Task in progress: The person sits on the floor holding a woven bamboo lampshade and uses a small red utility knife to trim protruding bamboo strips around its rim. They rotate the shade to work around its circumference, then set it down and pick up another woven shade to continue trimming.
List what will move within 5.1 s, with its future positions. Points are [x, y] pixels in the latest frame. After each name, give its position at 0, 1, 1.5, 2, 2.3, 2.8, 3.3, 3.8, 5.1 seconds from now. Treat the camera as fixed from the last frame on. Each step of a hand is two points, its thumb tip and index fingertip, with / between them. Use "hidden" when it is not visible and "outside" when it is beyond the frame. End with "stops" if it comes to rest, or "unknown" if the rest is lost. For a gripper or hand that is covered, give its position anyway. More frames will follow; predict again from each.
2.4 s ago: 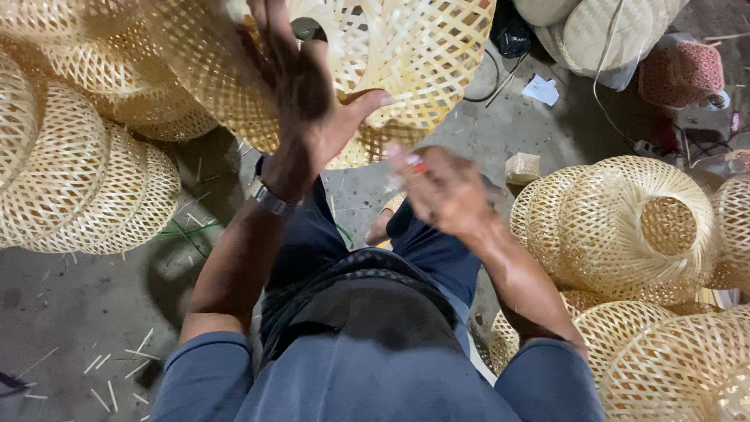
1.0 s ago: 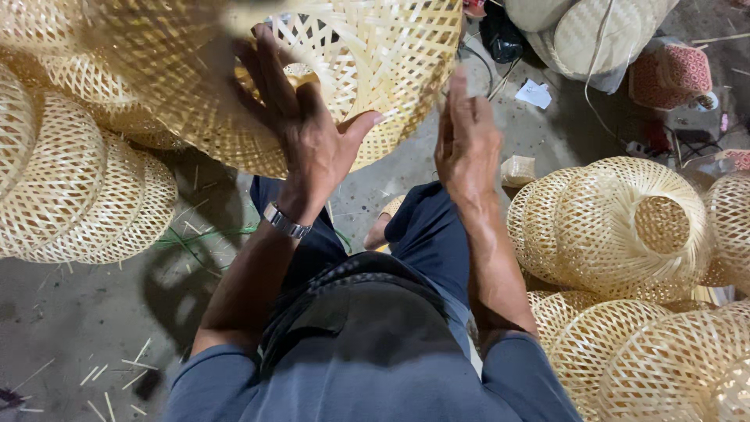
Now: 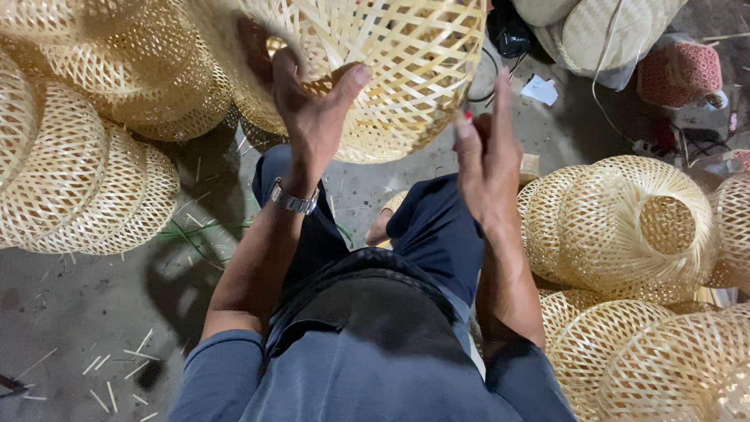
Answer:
woven bamboo lampshade: [340, 53] [320, 35] [325, 43] [304, 43] [333, 44] [345, 56] [349, 53] [351, 46] [343, 44]
small red utility knife: [468, 118] [456, 91] [449, 74] [423, 118] [443, 129] [472, 145] [474, 133] [474, 122] [487, 112]
left hand: [363, 71]/[319, 47] [382, 76]/[301, 52] [372, 89]/[302, 42] [389, 77]/[297, 38] [364, 66]/[282, 7] [343, 62]/[315, 25] [339, 68]/[312, 36] [347, 75]/[302, 37] [374, 53]/outside
right hand: [466, 120]/[510, 76] [378, 163]/[381, 123] [439, 97]/[472, 42] [413, 135]/[409, 93] [475, 119]/[511, 77] [466, 121]/[497, 78] [439, 120]/[469, 76] [429, 108]/[456, 81] [451, 102]/[471, 76]

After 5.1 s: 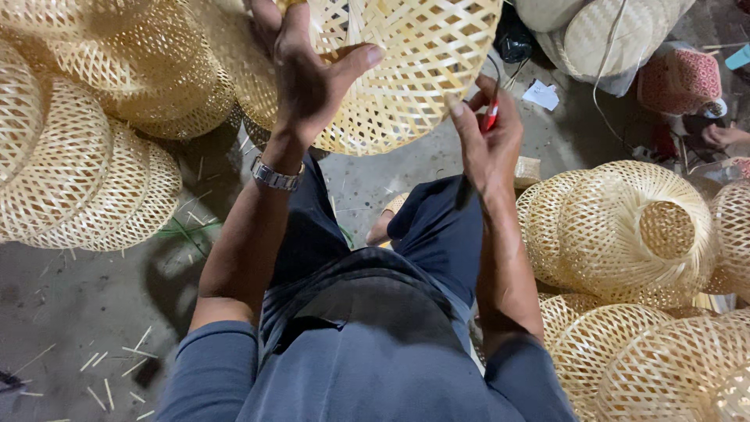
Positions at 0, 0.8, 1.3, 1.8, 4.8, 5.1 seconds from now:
woven bamboo lampshade: [349, 47] [341, 22] outside outside [397, 100] [397, 100]
small red utility knife: [490, 117] [454, 129] [426, 179] [423, 195] hidden [537, 331]
left hand: [379, 57]/outside [393, 73]/[325, 20] [393, 77]/[337, 31] [392, 93]/[346, 35] [413, 79]/[406, 86] [409, 200]/[400, 208]
right hand: [455, 107]/[475, 81] [427, 121]/[428, 117] [413, 173]/[408, 180] [422, 193]/[414, 194] unknown

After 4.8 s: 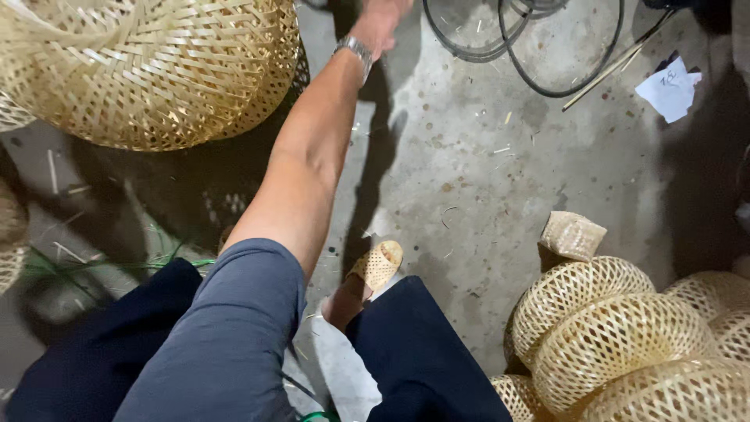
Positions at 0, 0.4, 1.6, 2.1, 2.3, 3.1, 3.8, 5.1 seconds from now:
woven bamboo lampshade: [668, 396] [668, 396] [668, 396] [668, 396] outside outside [292, 207] [201, 238]
small red utility knife: hidden [500, 374] outside outside [709, 386] outside [508, 299] [467, 379]
left hand: outside [391, 182]/[379, 184] [353, 284]/[353, 264] [347, 281]/[343, 256] [339, 277]/[333, 248] outside/[332, 300] [68, 282]/[67, 217] [311, 332]/[354, 292]

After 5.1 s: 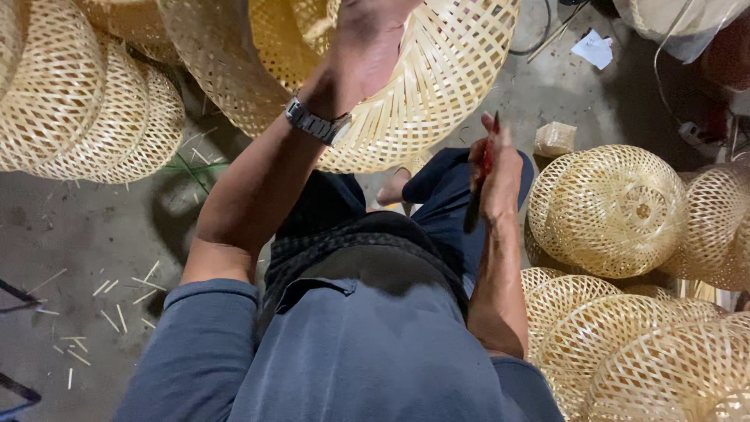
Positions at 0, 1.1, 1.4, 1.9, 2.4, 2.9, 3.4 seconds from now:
woven bamboo lampshade: [340, 53] [354, 22] [349, 5] outside outside outside [370, 5]
small red utility knife: [486, 162] [464, 131] [475, 131] [493, 115] [482, 111] [494, 85] [496, 93]
right hand: [505, 126]/[484, 120] [429, 130]/[459, 88] [462, 123]/[468, 97] [487, 108]/[483, 85] [501, 90]/[501, 46] [483, 91]/[509, 40] [480, 103]/[542, 30]

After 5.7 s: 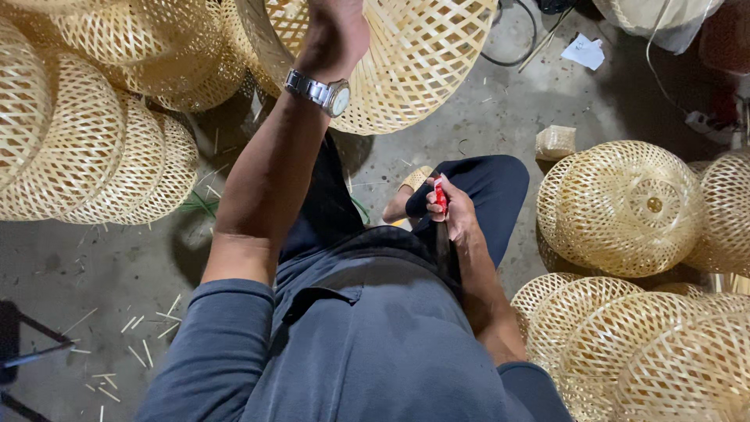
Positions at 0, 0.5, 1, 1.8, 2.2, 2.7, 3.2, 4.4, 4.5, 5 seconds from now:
woven bamboo lampshade: hidden hidden [359, 17] outside outside [359, 1] [463, 23] [347, 5] stops
small red utility knife: [441, 197] [448, 187] [457, 177] [457, 110] [461, 136] [465, 157] [442, 202] [557, 62] [558, 61] [553, 57]
right hand: [445, 176]/[428, 180] [455, 165]/[438, 161] [461, 141]/[454, 126] [458, 86]/[520, 50] [462, 120]/[502, 87] [476, 128]/[451, 139] [483, 111]/[448, 105] [522, 80]/outside [522, 78]/outside [513, 82]/outside

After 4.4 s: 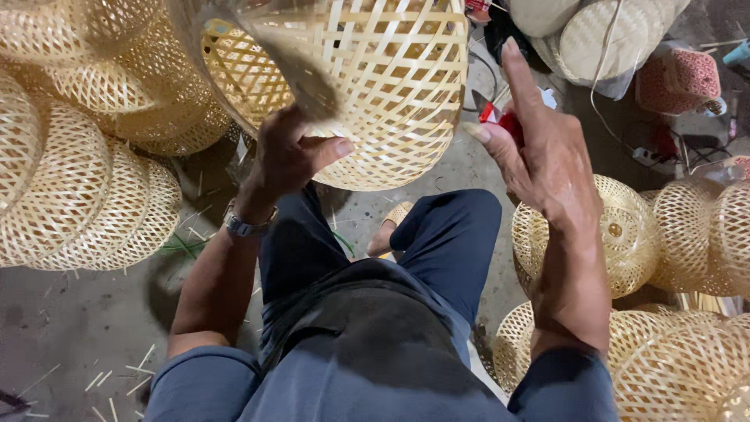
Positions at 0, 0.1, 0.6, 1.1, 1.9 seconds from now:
woven bamboo lampshade: [322, 73] [321, 72] [324, 75] [343, 96] [309, 101]
left hand: [348, 143]/[339, 110] [348, 144]/[337, 110] [349, 149]/[343, 111] [336, 141]/[333, 111] [342, 132]/[350, 96]
right hand: [471, 132]/[516, 46] [471, 130]/[512, 41] [464, 134]/[496, 38] [480, 130]/[444, 94] [492, 138]/[513, 81]

